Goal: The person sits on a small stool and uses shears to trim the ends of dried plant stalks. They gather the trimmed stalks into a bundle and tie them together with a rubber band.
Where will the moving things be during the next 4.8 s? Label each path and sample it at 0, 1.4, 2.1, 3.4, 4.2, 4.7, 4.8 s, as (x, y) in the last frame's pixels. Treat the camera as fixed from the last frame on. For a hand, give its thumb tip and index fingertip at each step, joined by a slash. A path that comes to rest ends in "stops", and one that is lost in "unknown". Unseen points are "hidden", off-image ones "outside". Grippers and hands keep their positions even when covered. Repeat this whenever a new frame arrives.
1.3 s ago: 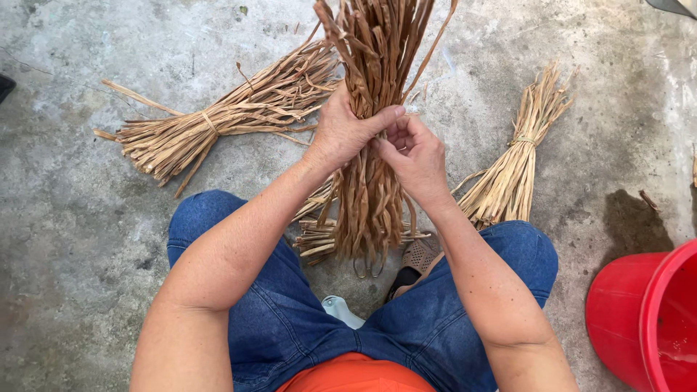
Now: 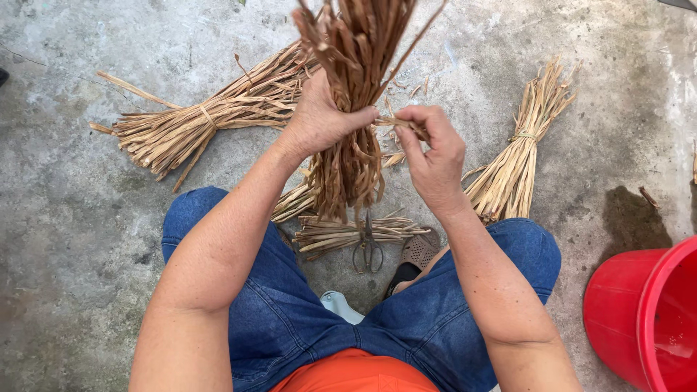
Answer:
large bundle of dried stalks: (351, 114) (352, 124) (333, 105) (354, 126) (341, 114) (340, 121) (339, 124)
thin dried binding strand: (397, 123) (387, 136) (369, 175) (383, 163) (369, 137) (373, 164) (393, 130)
left hand: (374, 110)/(365, 82) (377, 103)/(359, 86) (357, 83)/(340, 71) (380, 111)/(368, 95) (369, 99)/(361, 79) (365, 114)/(361, 91) (364, 116)/(360, 91)
right hand: (400, 126)/(405, 118) (400, 136)/(403, 139) (391, 191)/(387, 199) (376, 144)/(378, 146) (391, 141)/(379, 159) (387, 161)/(388, 176) (429, 137)/(409, 151)

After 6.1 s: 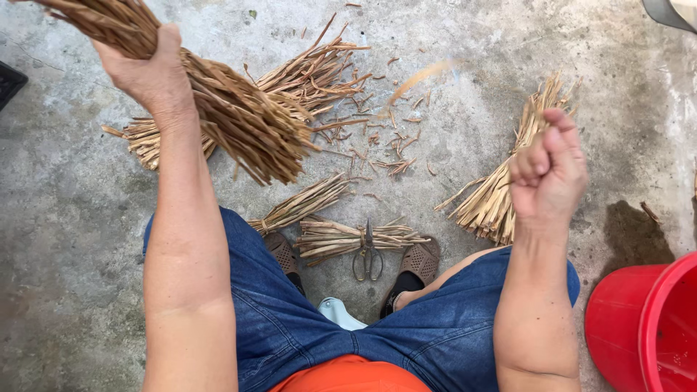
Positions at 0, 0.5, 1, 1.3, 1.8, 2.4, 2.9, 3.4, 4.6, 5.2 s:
large bundle of dried stalks: (180, 74) (275, 97) (380, 136) (397, 134) (529, 137) (547, 125) (459, 133) (357, 161) (336, 155) (327, 159)
metal shears: (368, 250) (368, 250) (368, 250) (368, 250) (368, 250) (368, 250) (368, 250) (368, 250) (362, 241) (383, 228)
small bundle of short stalks: (354, 238) (354, 238) (354, 238) (358, 243) (359, 246) (310, 189) (316, 171) hidden hidden hidden
small bundle of short stalks: (300, 206) (300, 206) (300, 206) (300, 206) (300, 206) (307, 167) (280, 153) stops
single long dried stalk: hidden hidden hidden hidden hidden hidden hidden (361, 216) (361, 216) (349, 195)
left hand: (172, 34)/(127, 14) (301, 82)/(279, 58) (407, 129)/(397, 93) (427, 121)/(419, 90) (355, 245)/(355, 214) (291, 202)/(288, 192) (337, 120)/(327, 102) (358, 218)/(347, 174) (333, 212)/(322, 177) (346, 204)/(347, 200)
right hand: (541, 130)/(536, 120) (373, 186)/(395, 127) (350, 182)/(381, 125) (373, 161)/(395, 126) (519, 153)/(556, 129) (528, 144)/(559, 126) (440, 140)/(451, 132) (376, 208)/(387, 207) (367, 259)/(373, 249) (380, 236)/(387, 232)

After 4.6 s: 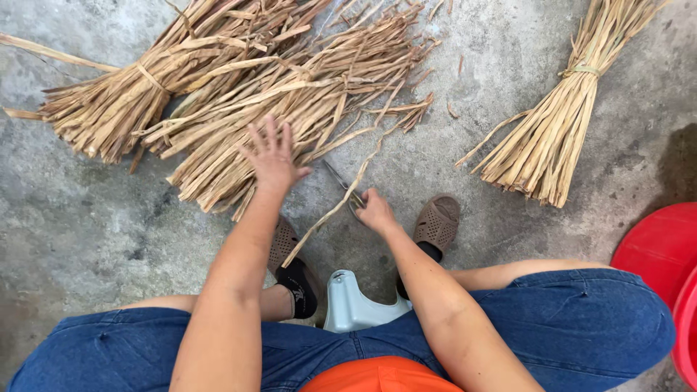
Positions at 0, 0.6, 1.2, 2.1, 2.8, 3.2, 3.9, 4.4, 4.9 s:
large bundle of dried stalks: (300, 109) (281, 143) stops
metal shears: (351, 193) (374, 191) (490, 275) (542, 273) (480, 277) (419, 287) (426, 278) (429, 268) (452, 223)
single long dried stalk: (351, 191) (324, 167) (285, 213) (324, 231) (128, 199) (147, 219) (189, 273) (187, 246) (448, 171)
left hand: (310, 168)/(290, 120) (325, 161)/(327, 153) (211, 193)/(219, 175) (215, 211)/(226, 198) (127, 135)/(111, 111) (157, 153)/(143, 137) (213, 188)/(201, 173) (247, 181)/(242, 169) (336, 195)/(334, 171)
right hand: (358, 208)/(366, 194) (372, 195)/(381, 184) (470, 258)/(475, 214) (503, 234)/(509, 200) (464, 233)/(468, 199) (398, 259)/(409, 221) (398, 244)/(405, 222) (393, 237)/(414, 207) (433, 213)/(446, 192)

